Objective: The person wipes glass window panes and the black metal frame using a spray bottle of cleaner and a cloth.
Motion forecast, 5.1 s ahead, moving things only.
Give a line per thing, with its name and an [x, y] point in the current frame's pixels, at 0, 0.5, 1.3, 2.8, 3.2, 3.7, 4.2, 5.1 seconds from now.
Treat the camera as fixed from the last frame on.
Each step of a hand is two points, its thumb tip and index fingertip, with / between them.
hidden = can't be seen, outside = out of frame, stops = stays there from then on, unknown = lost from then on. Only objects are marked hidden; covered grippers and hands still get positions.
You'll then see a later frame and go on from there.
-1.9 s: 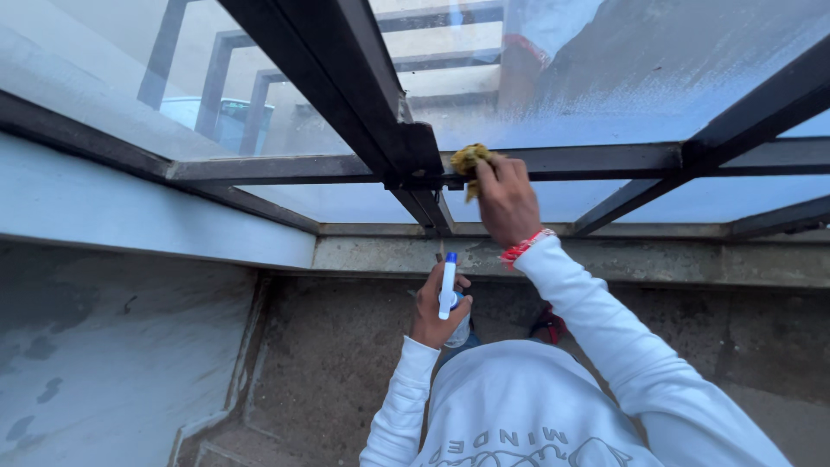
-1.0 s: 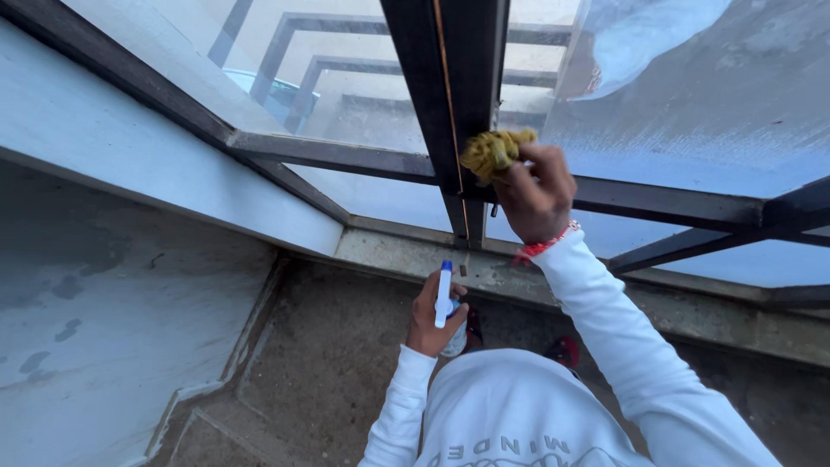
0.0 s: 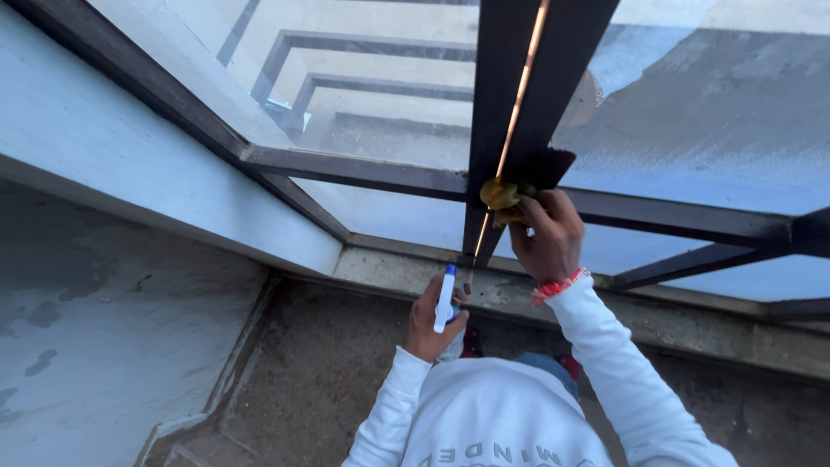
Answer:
clear spray bottle with white and blue trigger: [447, 315] [461, 318] [444, 351] [386, 349] [399, 348] [394, 354] [388, 360] [378, 363]
yellow cloth: [504, 198] [553, 245] [526, 324] [471, 208] [573, 63] [522, 214] [545, 206] [528, 161]
left hand: [466, 314]/[454, 273] [483, 306]/[477, 274] [461, 339]/[451, 315] [408, 345]/[398, 307] [422, 344]/[413, 309] [415, 352]/[408, 312] [408, 358]/[403, 319] [401, 361]/[395, 326]
right hand: [517, 214]/[522, 202] [558, 256]/[566, 245] [537, 340]/[536, 323] [484, 213]/[488, 212] [611, 104]/[602, 65] [550, 216]/[546, 195] [538, 227]/[539, 219] [531, 189]/[528, 164]

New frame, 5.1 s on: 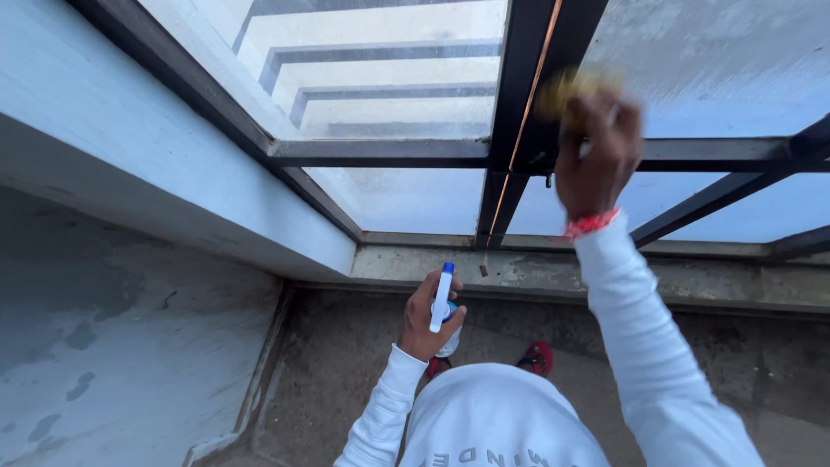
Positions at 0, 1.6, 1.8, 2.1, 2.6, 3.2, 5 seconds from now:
clear spray bottle with white and blue trigger: [444, 314] [475, 271] [477, 275] [472, 262] [467, 208] [465, 258] [490, 113]
yellow cloth: [575, 95] outside outside [509, 120] [521, 284] hidden hidden
left hand: [464, 309]/[455, 277] [499, 267]/[493, 221] [501, 269]/[495, 222] [496, 256]/[490, 211] [504, 193]/[485, 149] [493, 244]/[481, 194] [540, 100]/outside
right hand: [577, 122]/[576, 95] outside outside [511, 133]/[523, 111] [517, 286]/[524, 270] outside unknown

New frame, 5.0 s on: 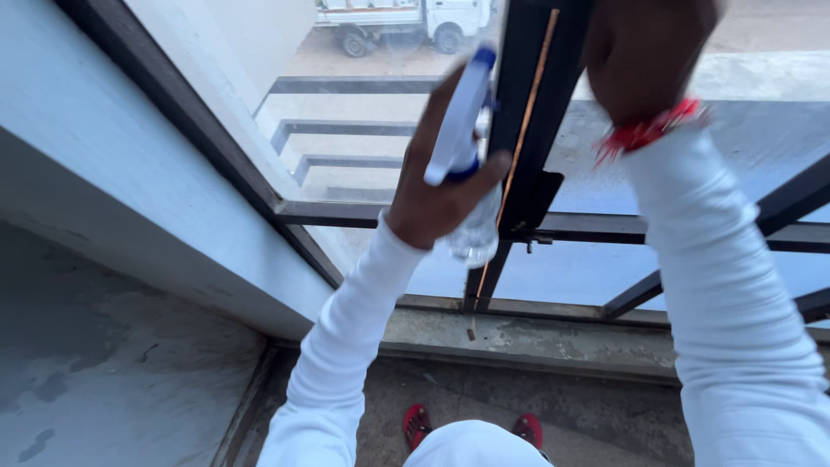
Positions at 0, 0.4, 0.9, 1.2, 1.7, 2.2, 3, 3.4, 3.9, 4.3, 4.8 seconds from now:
clear spray bottle with white and blue trigger: [467, 173] [507, 116] [512, 102] [513, 111] [499, 111] [489, 94] [505, 103] [492, 146] [407, 273] [396, 295] [454, 295]
yellow cloth: hidden hidden [619, 95] [707, 55] outside [736, 24] [561, 176] [560, 199] [556, 212] [639, 224] [620, 226]
left hand: [505, 165]/[472, 77] [540, 109]/[496, 2] [538, 88]/outside [540, 95]/[495, 2] [523, 97]/[481, 5] [507, 88]/outside [525, 83]/[480, 6] [522, 139]/[476, 65] [424, 267]/[423, 228] [416, 289]/[420, 252] [473, 301]/[481, 261]

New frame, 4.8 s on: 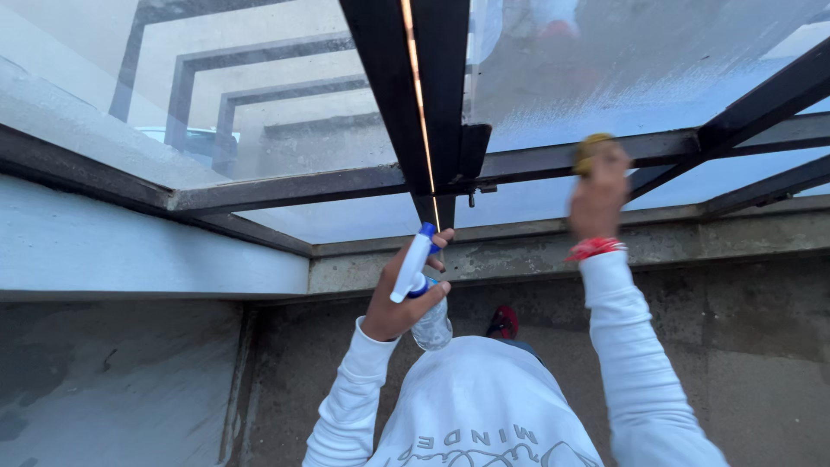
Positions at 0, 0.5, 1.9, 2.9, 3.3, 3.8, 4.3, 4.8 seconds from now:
clear spray bottle with white and blue trigger: [421, 291] [451, 283] [425, 310] [308, 324] [305, 321] [295, 321] stops
yellow cloth: [594, 153] [521, 192] [433, 198] [344, 199] [327, 194] [315, 186] [289, 183] [267, 191]
left hand: [444, 291]/[444, 245] [461, 264]/[452, 232] [443, 302]/[429, 262] [330, 320]/[321, 277] [326, 318]/[315, 276] [316, 315]/[303, 273] [319, 311]/[305, 271] [313, 311]/[297, 272]
right hand: [587, 177]/[598, 142] [536, 208]/[526, 179] [446, 220]/[434, 194] [343, 229]/[332, 194] [327, 218]/[316, 186] [310, 220]/[296, 184] [298, 212]/[279, 177] [278, 220]/[258, 188]

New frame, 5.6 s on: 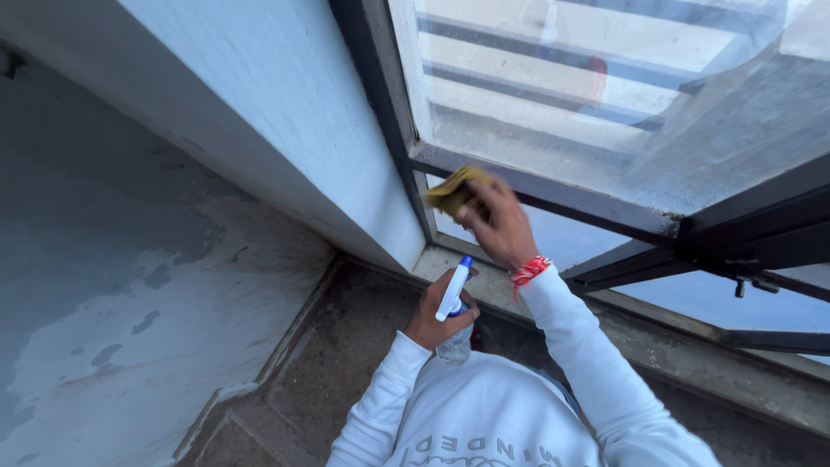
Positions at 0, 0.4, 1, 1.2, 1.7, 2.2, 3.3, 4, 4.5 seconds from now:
clear spray bottle with white and blue trigger: [453, 313] [443, 314] [444, 314] [438, 319] [437, 318] [434, 317] [454, 305] [449, 311] [448, 309]
yellow cloth: [459, 193] [500, 174] [455, 170] [457, 169] [422, 204] [463, 213] [567, 254] [587, 250] [594, 252]
left hand: [475, 314]/[475, 274] [463, 313]/[460, 271] [463, 315]/[459, 273] [458, 314]/[452, 271] [458, 314]/[451, 274] [456, 314]/[448, 274] [476, 308]/[475, 266] [470, 310]/[468, 268] [467, 311]/[466, 269]
right hand: [462, 215]/[472, 175] [459, 211]/[499, 175] [444, 211]/[461, 170] [454, 196]/[475, 159] [429, 214]/[433, 186] [467, 209]/[477, 197] [594, 238]/[590, 245] [588, 262]/[626, 247] [611, 248]/[616, 265]

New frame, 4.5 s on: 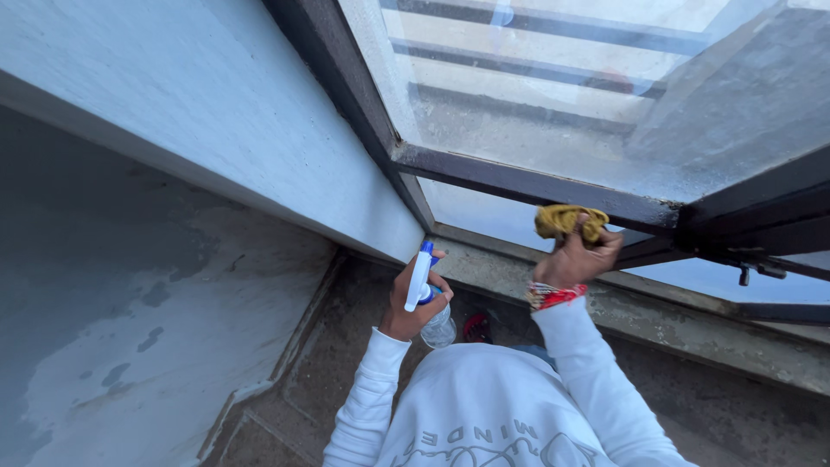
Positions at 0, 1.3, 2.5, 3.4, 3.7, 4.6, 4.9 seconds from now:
clear spray bottle with white and blue trigger: [428, 297] [439, 302] [448, 294] [445, 284] [424, 285] [522, 303] [544, 306]
yellow cloth: [569, 223] [495, 190] [688, 10] outside [458, 87] [549, 298] [587, 299]
left hand: [448, 297]/[442, 255] [461, 301]/[453, 258] [472, 291]/[463, 249] [465, 280]/[459, 235] [446, 283]/[439, 239] [536, 309]/[544, 267] [567, 312]/[574, 266]
right hand: [585, 217]/[592, 234] [510, 189]/[516, 190] [661, 6]/outside [543, 15]/outside [468, 122]/[461, 108] [573, 292]/[557, 280] [541, 382]/[556, 387]

